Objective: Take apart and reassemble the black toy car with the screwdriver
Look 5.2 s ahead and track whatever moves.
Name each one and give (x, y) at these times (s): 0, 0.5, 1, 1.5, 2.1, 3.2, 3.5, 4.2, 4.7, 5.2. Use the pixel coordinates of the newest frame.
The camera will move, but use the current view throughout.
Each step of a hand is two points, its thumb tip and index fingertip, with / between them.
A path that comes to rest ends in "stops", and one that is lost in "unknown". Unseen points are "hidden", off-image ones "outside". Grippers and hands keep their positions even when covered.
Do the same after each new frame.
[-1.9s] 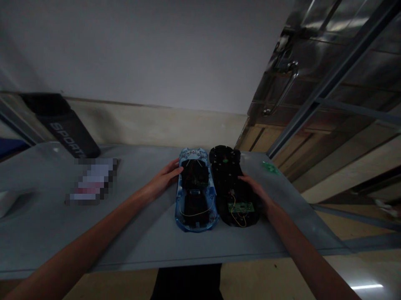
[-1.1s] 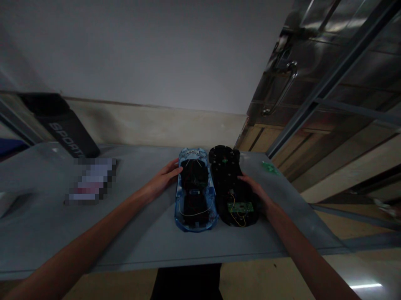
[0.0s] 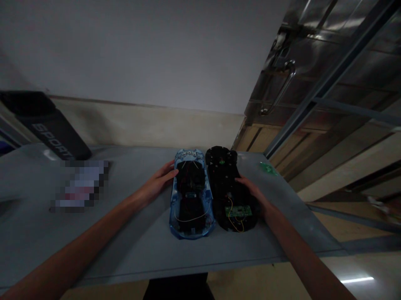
black toy car chassis: (229, 189) (229, 189) (229, 189) (229, 189) (229, 189) (229, 189) (229, 189) (233, 189) (236, 188) (194, 194)

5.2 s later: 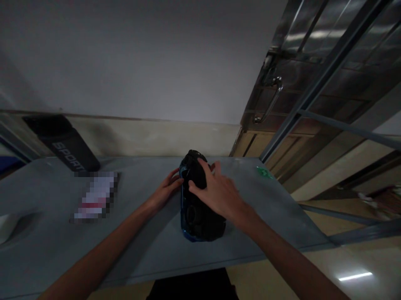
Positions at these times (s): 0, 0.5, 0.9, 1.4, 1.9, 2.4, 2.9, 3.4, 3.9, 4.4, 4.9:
right hand: (190, 181)/(198, 159) (204, 171)/(204, 162) (207, 171)/(206, 168) (212, 194)/(214, 195) (212, 181)/(215, 179) (211, 182)/(211, 182) (211, 184)/(210, 185) (210, 184)/(210, 185) (207, 186)/(208, 187) (208, 181)/(209, 181) (209, 184)/(210, 186)

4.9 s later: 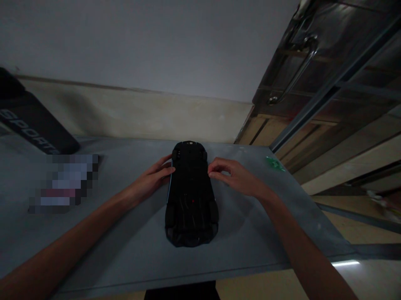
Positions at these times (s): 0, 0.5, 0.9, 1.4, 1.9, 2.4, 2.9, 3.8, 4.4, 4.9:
red-handled screwdriver: (217, 172) (217, 172) (217, 172) (217, 172) (217, 172) (218, 168) (218, 166) (218, 160) (217, 160) (217, 163)
right hand: (207, 174)/(208, 176) (204, 174)/(209, 176) (201, 176)/(206, 178) (202, 177)/(205, 176) (209, 163)/(209, 165) (204, 173)/(205, 170) (215, 169)/(211, 166) (218, 159)/(221, 151) (215, 160)/(219, 151) (216, 160)/(217, 153)

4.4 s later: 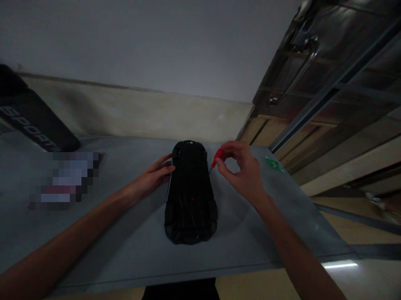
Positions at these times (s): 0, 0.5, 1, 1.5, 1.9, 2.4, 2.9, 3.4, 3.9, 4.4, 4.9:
red-handled screwdriver: (216, 159) (217, 160) (219, 163) (222, 162) (222, 161) (222, 162) (221, 164) (222, 163) (224, 163) (228, 161) (245, 153)
right hand: (215, 160)/(219, 150) (216, 160)/(217, 153) (216, 161)/(207, 154) (216, 162)/(209, 152) (215, 162)/(210, 153) (215, 160)/(209, 156) (218, 162)/(209, 159) (217, 163)/(208, 156) (218, 163)/(210, 158) (217, 160)/(213, 154) (235, 151)/(234, 165)

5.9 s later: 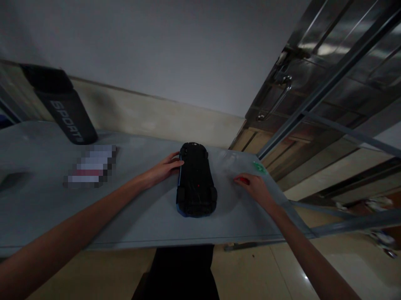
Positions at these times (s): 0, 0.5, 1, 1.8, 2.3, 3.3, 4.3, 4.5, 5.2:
red-handled screwdriver: (244, 180) (245, 181) (243, 180) (191, 161) (190, 161) (188, 152) (186, 151) stops
right hand: (233, 178)/(234, 182) (236, 178)/(235, 183) (234, 178)/(233, 182) (182, 166)/(183, 167) (182, 166)/(182, 167) (177, 146)/(184, 157) (180, 151)/(177, 151) (179, 151)/(175, 150) (176, 150)/(173, 150)

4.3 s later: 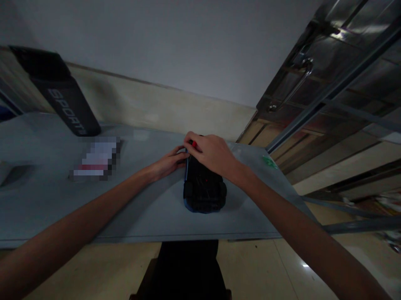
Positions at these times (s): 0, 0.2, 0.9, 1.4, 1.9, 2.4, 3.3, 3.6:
right hand: (187, 144)/(184, 144) (186, 145)/(182, 144) (183, 143)/(179, 143) (186, 144)/(184, 147) (186, 146)/(182, 143) (187, 147)/(183, 148) (213, 161)/(210, 160) (218, 157)/(211, 157)

